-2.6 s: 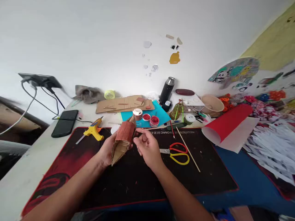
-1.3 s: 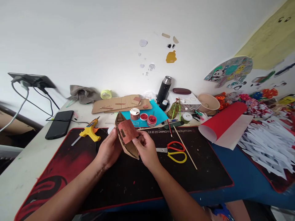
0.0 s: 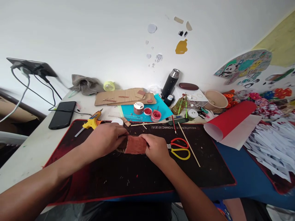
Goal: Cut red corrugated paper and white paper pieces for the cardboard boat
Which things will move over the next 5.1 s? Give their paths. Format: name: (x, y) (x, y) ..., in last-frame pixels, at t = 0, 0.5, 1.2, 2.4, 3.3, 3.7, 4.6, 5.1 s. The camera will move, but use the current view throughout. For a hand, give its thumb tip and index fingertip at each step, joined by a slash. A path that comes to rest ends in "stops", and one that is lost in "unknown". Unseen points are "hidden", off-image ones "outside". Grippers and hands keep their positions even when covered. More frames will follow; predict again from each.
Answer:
cardboard boat with reddish-brown canopy: (136, 145) (134, 147) (127, 132) (127, 135) (128, 136) (127, 138) (130, 137) (125, 136)
left hand: (125, 136)/(127, 139) (122, 139)/(125, 141) (117, 127)/(121, 129) (119, 132)/(119, 137) (118, 134)/(123, 136) (116, 136)/(120, 136) (120, 127)/(124, 120) unknown
right hand: (145, 143)/(137, 139) (143, 143)/(137, 141) (138, 137)/(138, 132) (135, 142)/(134, 143) (135, 142)/(135, 143) (134, 144)/(134, 147) (140, 136)/(137, 136) (132, 140)/(133, 141)

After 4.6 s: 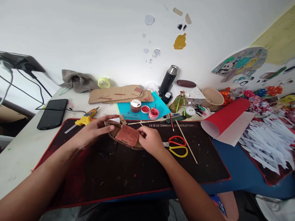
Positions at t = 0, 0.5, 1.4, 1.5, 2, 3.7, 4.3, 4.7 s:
cardboard boat with reddish-brown canopy: (128, 136) (123, 135) (121, 136) (122, 136) (121, 135) (120, 140) (123, 140) (123, 140)
right hand: (138, 135)/(135, 135) (130, 139)/(131, 140) (128, 139)/(131, 141) (128, 139)/(131, 142) (128, 139)/(130, 141) (126, 125)/(126, 129) stops

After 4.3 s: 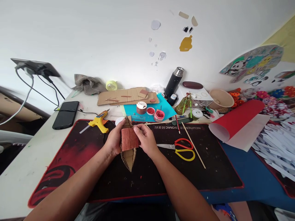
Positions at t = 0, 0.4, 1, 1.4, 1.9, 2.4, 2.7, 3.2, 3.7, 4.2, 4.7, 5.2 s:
cardboard boat with reddish-brown canopy: (130, 141) (129, 141) (130, 140) (126, 131) (129, 130) (128, 131) (129, 131) (129, 128) (129, 129) (129, 129) (131, 125) (132, 125)
left hand: (127, 119)/(132, 123) (126, 119)/(132, 123) (125, 117)/(129, 119) (111, 116)/(120, 113) (123, 126)/(123, 107) (124, 124)/(125, 109) (125, 125)/(125, 109) (127, 123)/(129, 115) (122, 121)/(127, 110) (122, 121)/(128, 112) (121, 119)/(122, 109) (122, 123)/(125, 114)
right hand: (133, 127)/(133, 131) (133, 127)/(133, 130) (134, 127)/(131, 128) (138, 131)/(133, 121) (135, 133)/(130, 125) (134, 133)/(130, 127) (134, 133)/(130, 126) (138, 129)/(134, 122) (137, 129)/(133, 123) (136, 129)/(134, 124) (150, 122)/(141, 120) (139, 129)/(140, 122)

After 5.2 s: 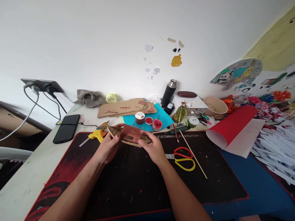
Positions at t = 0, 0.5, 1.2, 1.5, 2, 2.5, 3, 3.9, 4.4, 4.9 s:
cardboard boat with reddish-brown canopy: (130, 136) (131, 136) (131, 137) (131, 138) (128, 132) (130, 132) (131, 133) (131, 133) (132, 132) (136, 130)
left hand: (121, 134)/(124, 125) (125, 136)/(126, 127) (124, 135)/(125, 128) (124, 134)/(126, 128) (118, 129)/(121, 123) (122, 124)/(122, 120) (124, 125)/(124, 121) (127, 125)/(127, 123) (119, 128)/(123, 122) (124, 134)/(124, 125)
right hand: (137, 140)/(138, 132) (140, 138)/(140, 129) (138, 140)/(139, 130) (137, 140)/(138, 132) (139, 138)/(139, 128) (133, 143)/(139, 131) (131, 145)/(140, 126) (132, 143)/(139, 128) (141, 139)/(142, 125) (150, 129)/(143, 127)

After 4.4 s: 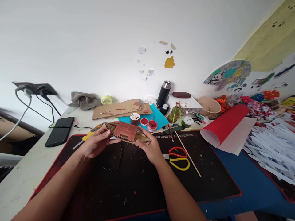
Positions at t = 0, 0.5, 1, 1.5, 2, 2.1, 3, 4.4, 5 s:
cardboard boat with reddish-brown canopy: (126, 133) (130, 130) (130, 126) (130, 131) (122, 134) (122, 134) (122, 132) (120, 127) (112, 132)
left hand: (112, 130)/(116, 124) (117, 135)/(118, 126) (91, 126)/(110, 119) (102, 133)/(117, 123) (114, 136)/(115, 127) (116, 138)/(116, 127) (116, 134)/(116, 123) (108, 125)/(111, 124) (104, 126)/(106, 128)
right hand: (134, 140)/(135, 126) (143, 130)/(137, 128) (147, 118)/(135, 119) (149, 121)/(139, 124) (133, 129)/(134, 130) (132, 129)/(133, 131) (130, 130)/(133, 130) (125, 135)/(133, 127) (112, 148)/(120, 131)

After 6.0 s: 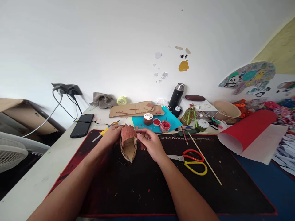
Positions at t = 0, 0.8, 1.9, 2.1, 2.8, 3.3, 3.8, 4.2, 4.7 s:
cardboard boat with reddish-brown canopy: (129, 141) (127, 141) (127, 141) (127, 141) (127, 140) (127, 141) (127, 141) (127, 141) (123, 133)
left hand: (127, 127)/(127, 132) (123, 127)/(128, 128) (121, 128)/(128, 128) (122, 129)/(128, 128) (122, 127)/(128, 127) (122, 127)/(128, 128) (122, 127)/(128, 128) (122, 127)/(127, 127) (109, 121)/(115, 114)

